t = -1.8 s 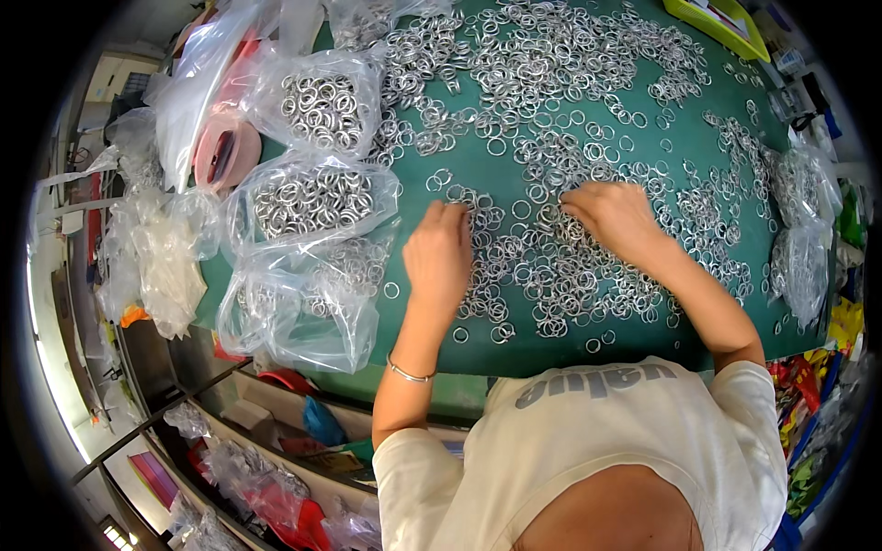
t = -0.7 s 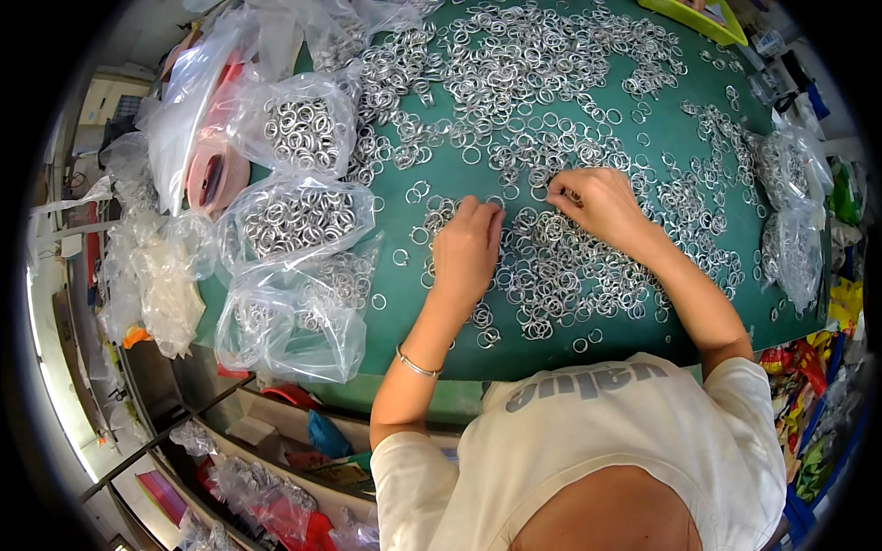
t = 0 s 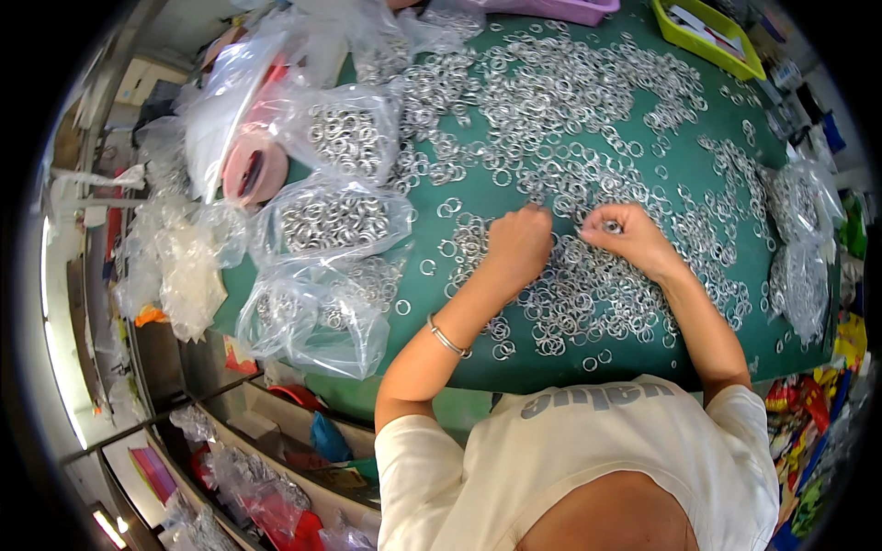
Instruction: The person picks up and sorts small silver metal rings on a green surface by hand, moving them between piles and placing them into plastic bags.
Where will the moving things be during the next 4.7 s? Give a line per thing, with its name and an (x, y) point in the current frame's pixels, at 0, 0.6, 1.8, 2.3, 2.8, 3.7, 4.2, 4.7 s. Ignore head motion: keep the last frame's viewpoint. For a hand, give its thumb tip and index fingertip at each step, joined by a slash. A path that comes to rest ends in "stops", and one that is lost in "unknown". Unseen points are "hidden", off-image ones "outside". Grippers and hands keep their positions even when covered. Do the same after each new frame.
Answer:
handful of silver metal rings: (611, 226) (599, 238) (554, 227) (547, 226) hidden hidden hidden (677, 195)
small cluster of silver rings: hidden (554, 226) (468, 242) (444, 239) hidden hidden hidden hidden
left hand: (546, 236)/(543, 230) (561, 226)/(564, 210) (476, 241)/(471, 230) (469, 221)/(462, 227) (432, 163)/(432, 138) (582, 203)/(580, 179) (567, 156)/(567, 142) (566, 166)/(582, 167)
right hand: (583, 236)/(586, 236) (570, 239)/(570, 229) (547, 235)/(551, 228) (545, 234)/(546, 222) (553, 232)/(562, 219) (604, 208)/(607, 196) (593, 152)/(594, 142) (673, 176)/(664, 187)

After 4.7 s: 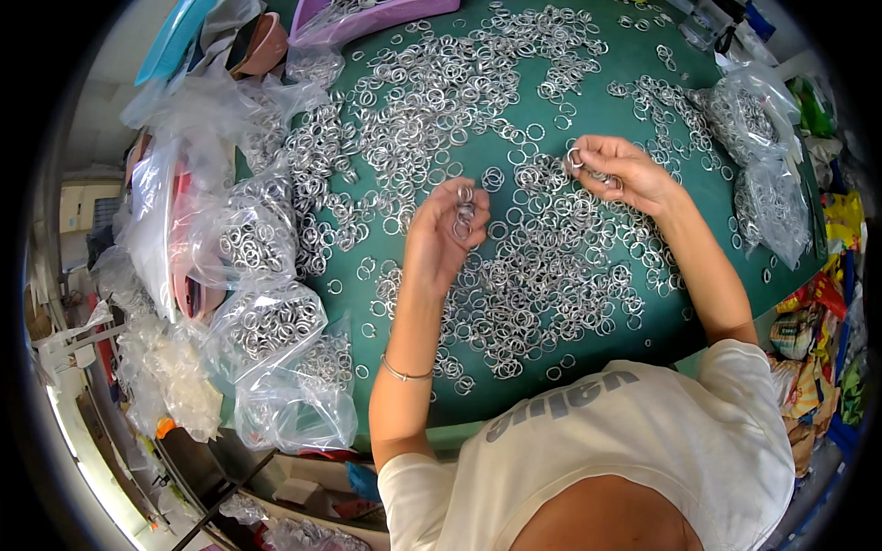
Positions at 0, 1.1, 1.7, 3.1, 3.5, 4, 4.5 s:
handful of silver metal rings: (593, 169) (581, 232) (583, 253) (557, 271) (554, 268) (588, 264) (563, 261)
small bunch of linked silver rings: (464, 214) (521, 247) (492, 258) (504, 275) (504, 273) (489, 254) (519, 257)
left hand: (454, 191)/(474, 183) (554, 237)/(543, 230) (530, 235)/(530, 232) (538, 256)/(537, 257) (532, 253)/(534, 256) (506, 239)/(510, 246) (507, 242)/(522, 244)
right hand: (580, 150)/(576, 166) (570, 211)/(564, 226) (560, 230)/(562, 244) (558, 269)/(564, 270) (557, 266)/(560, 267) (576, 240)/(571, 254) (539, 261)/(536, 262)

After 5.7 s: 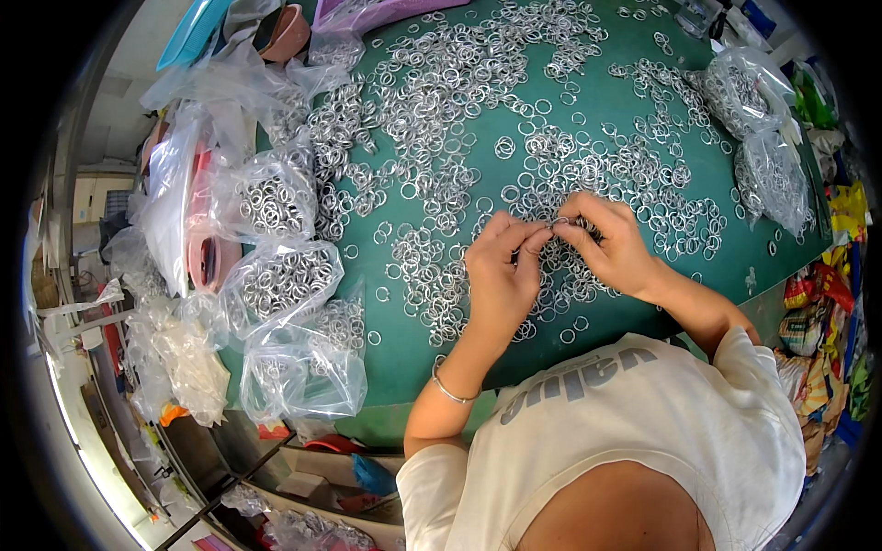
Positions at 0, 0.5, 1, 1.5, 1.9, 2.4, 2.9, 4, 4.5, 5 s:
handful of silver metal rings: (588, 229) (594, 213) (565, 169) (567, 152) (581, 152) (601, 152) (570, 178) (580, 229) (613, 228) (643, 227)
small bunch of linked silver rings: (549, 226) hidden hidden hidden hidden (508, 173) (538, 189) (213, 329) hidden hidden
left hand: (541, 236)/(542, 228) (479, 212)/(478, 205) (496, 203)/(492, 199) (499, 158)/(492, 149) (476, 168)/(474, 162) (512, 168)/(521, 164) (541, 187)/(546, 186) (217, 309)/(217, 309) (160, 321)/(159, 310) (502, 263)/(521, 250)
right hand: (557, 226)/(563, 220) (580, 221)/(583, 211) (555, 181)/(556, 172) (559, 162)/(553, 145) (550, 114)/(548, 98) (571, 135)/(568, 136) (548, 188)/(539, 180) (549, 213)/(547, 217) (575, 181)/(566, 191) (637, 193)/(626, 208)

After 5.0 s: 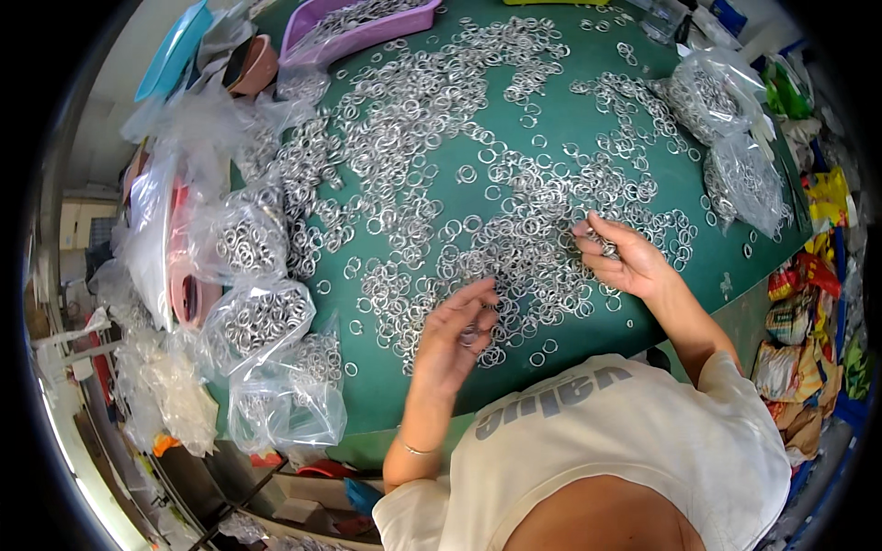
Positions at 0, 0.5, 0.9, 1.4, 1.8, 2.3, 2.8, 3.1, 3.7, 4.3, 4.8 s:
handful of silver metal rings: (606, 247) (595, 225) (601, 214) (606, 210) (604, 216) (602, 224) (602, 247) (594, 244) (595, 247) (603, 230) (591, 237)
interlocked silver rings: hidden hidden hidden hidden (559, 227) (566, 232) (558, 236) (560, 247) (549, 263) (552, 245) (552, 243)
left hand: (464, 294)/(484, 278) (513, 254)/(511, 242) (521, 235)/(511, 216) (466, 234)/(457, 212) (558, 243)/(549, 218) (555, 239)/(561, 239) (535, 235)/(551, 233) (538, 238)/(555, 243) (556, 262)/(564, 267) (539, 249)/(554, 242) (548, 250)/(550, 258)
right hand: (600, 213)/(588, 229) (569, 223)/(568, 201) (581, 225)/(580, 217) (586, 213)/(587, 205) (575, 231)/(572, 221) (575, 227)/(572, 240) (577, 227)/(567, 245) (565, 266)/(561, 232) (562, 252)/(549, 245) (570, 234)/(566, 225) (561, 248)/(556, 234)

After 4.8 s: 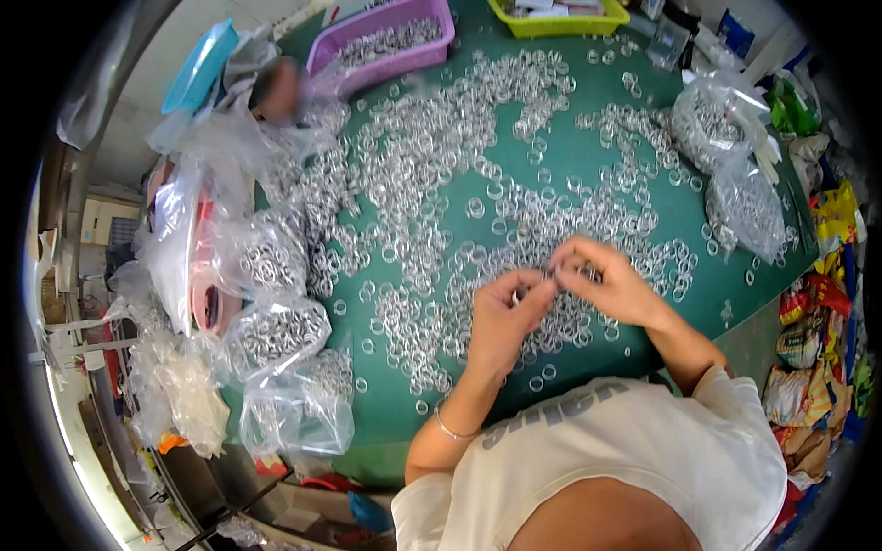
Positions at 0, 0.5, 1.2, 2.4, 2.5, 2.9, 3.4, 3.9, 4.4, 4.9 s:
handful of silver metal rings: (586, 270) (582, 275) (558, 280) (576, 280) (576, 283) (564, 299) (562, 304) (551, 295) (554, 299) (629, 279)
interlocked silver rings: (550, 275) (552, 287) (546, 282) (544, 287) (544, 290) (550, 299) (550, 295) (541, 290) (542, 294) hidden
left hand: (545, 282)/(548, 289) (551, 297)/(553, 297) (543, 282)/(546, 266) (533, 285)/(540, 304) (533, 288)/(539, 306) (539, 297)/(546, 304) (539, 290)/(545, 302) (528, 284)/(534, 299) (519, 269)/(531, 308) (483, 268)/(476, 278)
right hand: (558, 281)/(554, 267) (565, 289)/(556, 287) (550, 272)/(554, 276) (552, 283)/(557, 285) (552, 287)/(556, 290) (558, 293)/(571, 303) (555, 289)/(569, 310) (551, 290)/(557, 294) (557, 296)/(558, 298) (629, 242)/(622, 268)

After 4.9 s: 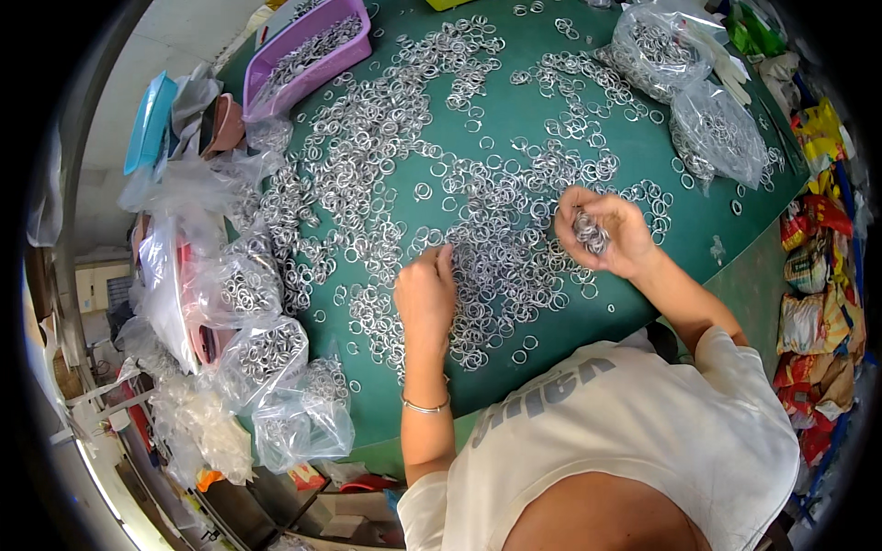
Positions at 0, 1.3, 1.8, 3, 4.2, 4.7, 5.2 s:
handful of silver metal rings: (591, 233) hidden hidden (530, 207) (528, 221) hidden hidden
left hand: (443, 249)/(440, 259) (463, 199)/(444, 194) (448, 230)/(444, 220) (429, 248)/(452, 223) (483, 301)/(492, 281) (425, 390)/(431, 377) (434, 381)/(440, 371)
right hand: (583, 193)/(581, 222) (528, 155)/(533, 147) (550, 176)/(547, 162) (512, 163)/(514, 184) (525, 191)/(513, 194) (651, 1)/(646, 17) (694, 43)/(705, 45)

